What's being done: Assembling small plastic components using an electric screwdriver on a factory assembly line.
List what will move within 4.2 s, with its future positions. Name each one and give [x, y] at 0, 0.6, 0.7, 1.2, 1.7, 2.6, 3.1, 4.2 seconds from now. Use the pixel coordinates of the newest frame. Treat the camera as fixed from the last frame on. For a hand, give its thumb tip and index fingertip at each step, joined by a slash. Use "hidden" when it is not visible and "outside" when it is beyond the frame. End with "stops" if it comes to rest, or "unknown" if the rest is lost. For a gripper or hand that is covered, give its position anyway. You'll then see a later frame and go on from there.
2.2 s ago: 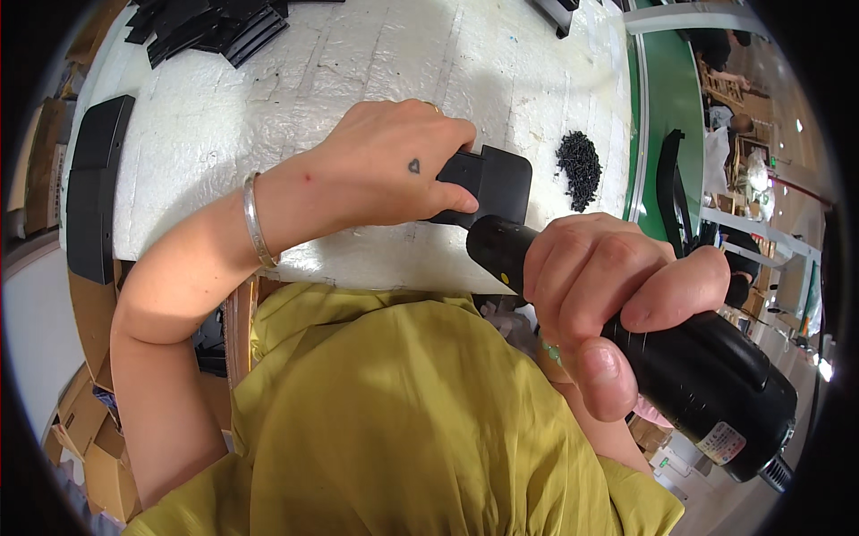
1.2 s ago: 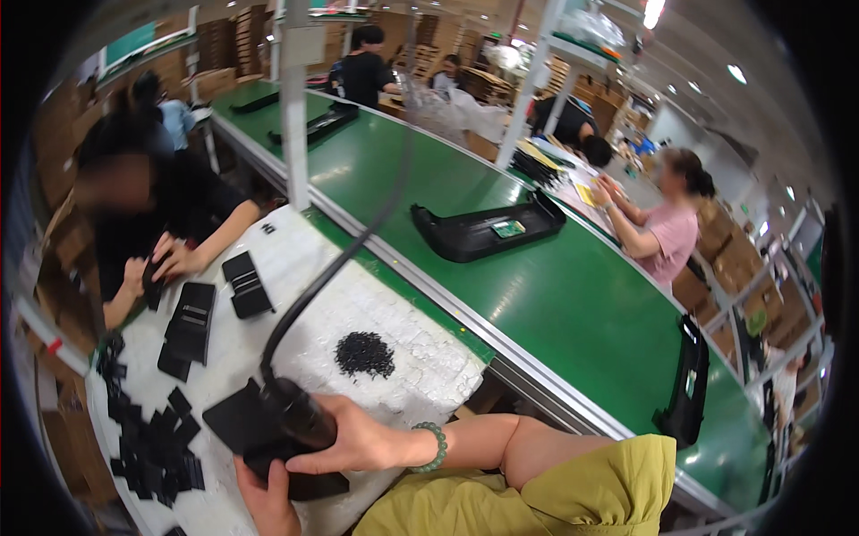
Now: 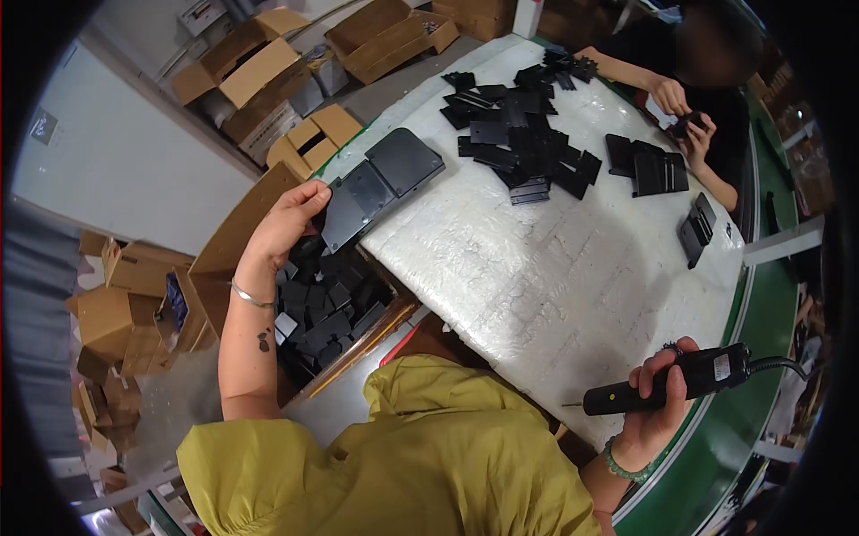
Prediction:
black electric screwdriver: [667, 381] [688, 377] [691, 381] [693, 460] [711, 459] [727, 445] [716, 460] [709, 446]
black plastic hinged panel: [658, 172] [658, 172] [658, 172] [653, 170] [589, 359] [567, 367] stops
small black screw: hidden hidden hidden hidden hidden [686, 379] [671, 385] [659, 375]
left hand: [325, 194]/[329, 206] [251, 226]/[247, 216] [343, 188]/[340, 168] [636, 195]/[658, 153] [550, 345]/[599, 328] [627, 375]/[653, 360] [637, 385]/[644, 376] [579, 180]/[588, 156]
right hand: [675, 369]/[685, 337] [682, 367]/[691, 343] [684, 372]/[694, 346] [688, 448]/[701, 429] [720, 454]/[740, 435] [737, 447]/[767, 421] [716, 497]/[758, 469] [706, 456]/[740, 432]

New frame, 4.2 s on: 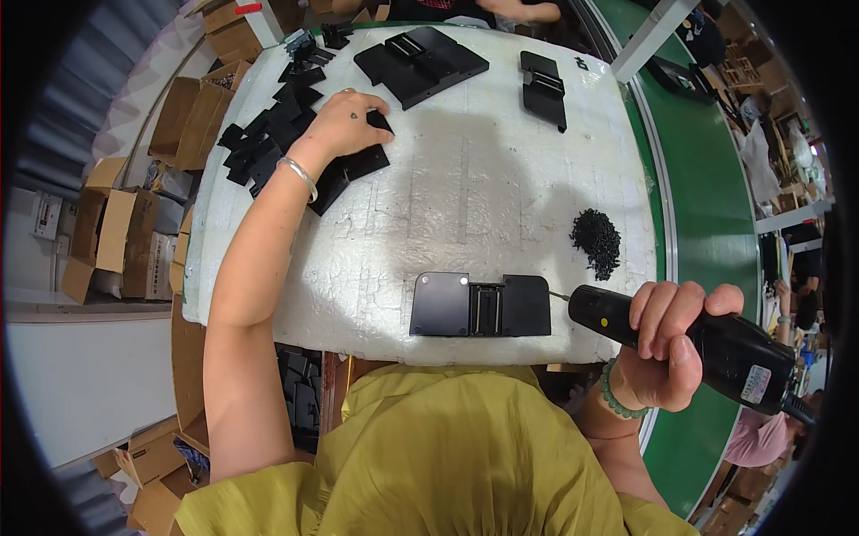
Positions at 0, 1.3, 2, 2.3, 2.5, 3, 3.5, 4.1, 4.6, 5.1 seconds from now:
black electric screwdriver: [678, 338] [655, 337] [655, 341] [643, 344] [632, 343] [589, 352] [560, 350] [654, 286] [691, 260] [710, 303]
black plastic hinged panel: [481, 306] [486, 304] [486, 309] [486, 308] [487, 314] [493, 307] [498, 309] [490, 303] [493, 297] [496, 314]
small black plastic cover plate: [378, 125] [494, 298] [492, 310] [490, 308] [491, 312] [489, 306] [478, 306] [488, 297] [500, 290] hidden
small black screw: [552, 293] [545, 310] [550, 316] [534, 316] [521, 315] [480, 310] hidden hidden hidden hidden
left hand: [385, 134]/[381, 105] [487, 289]/[501, 264] [481, 298]/[499, 264] [485, 305]/[477, 262] [492, 324]/[488, 286] [491, 312]/[495, 278] [500, 309]/[494, 281] [488, 310]/[495, 274] [486, 306]/[501, 258] [572, 281]/[586, 258]
right hand: [681, 352]/[717, 296] [690, 353]/[720, 288] [690, 360]/[720, 299] [678, 372]/[717, 308] [661, 382]/[705, 313] [585, 360]/[628, 289] [526, 343]/[569, 306] [670, 288]/[687, 224] [671, 236]/[685, 214] [726, 295]/[747, 252]

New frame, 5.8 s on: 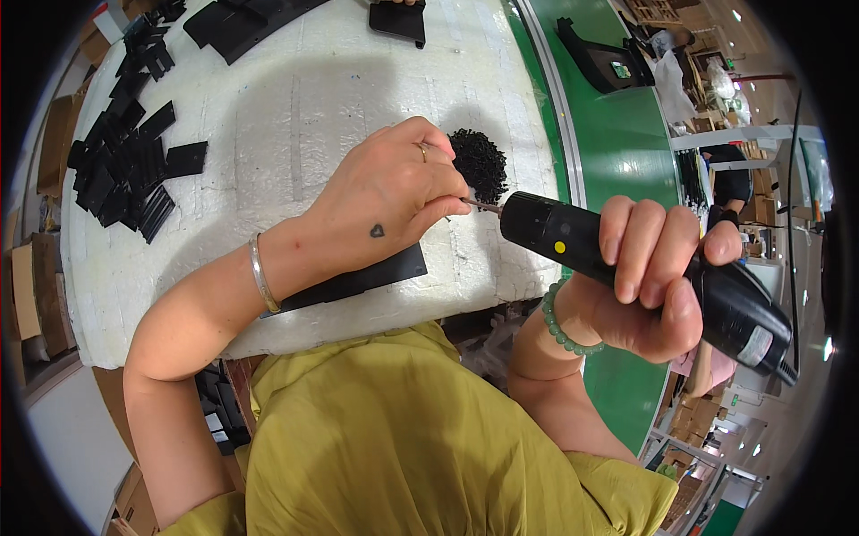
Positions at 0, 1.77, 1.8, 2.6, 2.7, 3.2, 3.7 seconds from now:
black electric screwdriver: [644, 265] [384, 397] [385, 399] [523, 299] [518, 313] [474, 212] [566, 245]
black plastic hinged panel: [352, 277] [340, 259] [341, 257] [372, 292] [369, 309] [90, 291] [58, 339]
small black plastic cover plate: hidden [349, 247] [350, 246] [371, 331] [368, 345] [104, 285] hidden
left hand: [459, 208]/[458, 198] [360, 263]/[345, 223] [359, 264]/[344, 223] [206, 302]/[264, 284] [168, 298]/[221, 274] [103, 336]/[101, 319] [243, 65]/[216, 28]
right hand: [683, 299]/[732, 243] [345, 434]/[382, 404] [342, 426]/[382, 393] [403, 363]/[409, 254] [422, 361]/[432, 239] [432, 213]/[439, 140] [516, 247]/[533, 172]

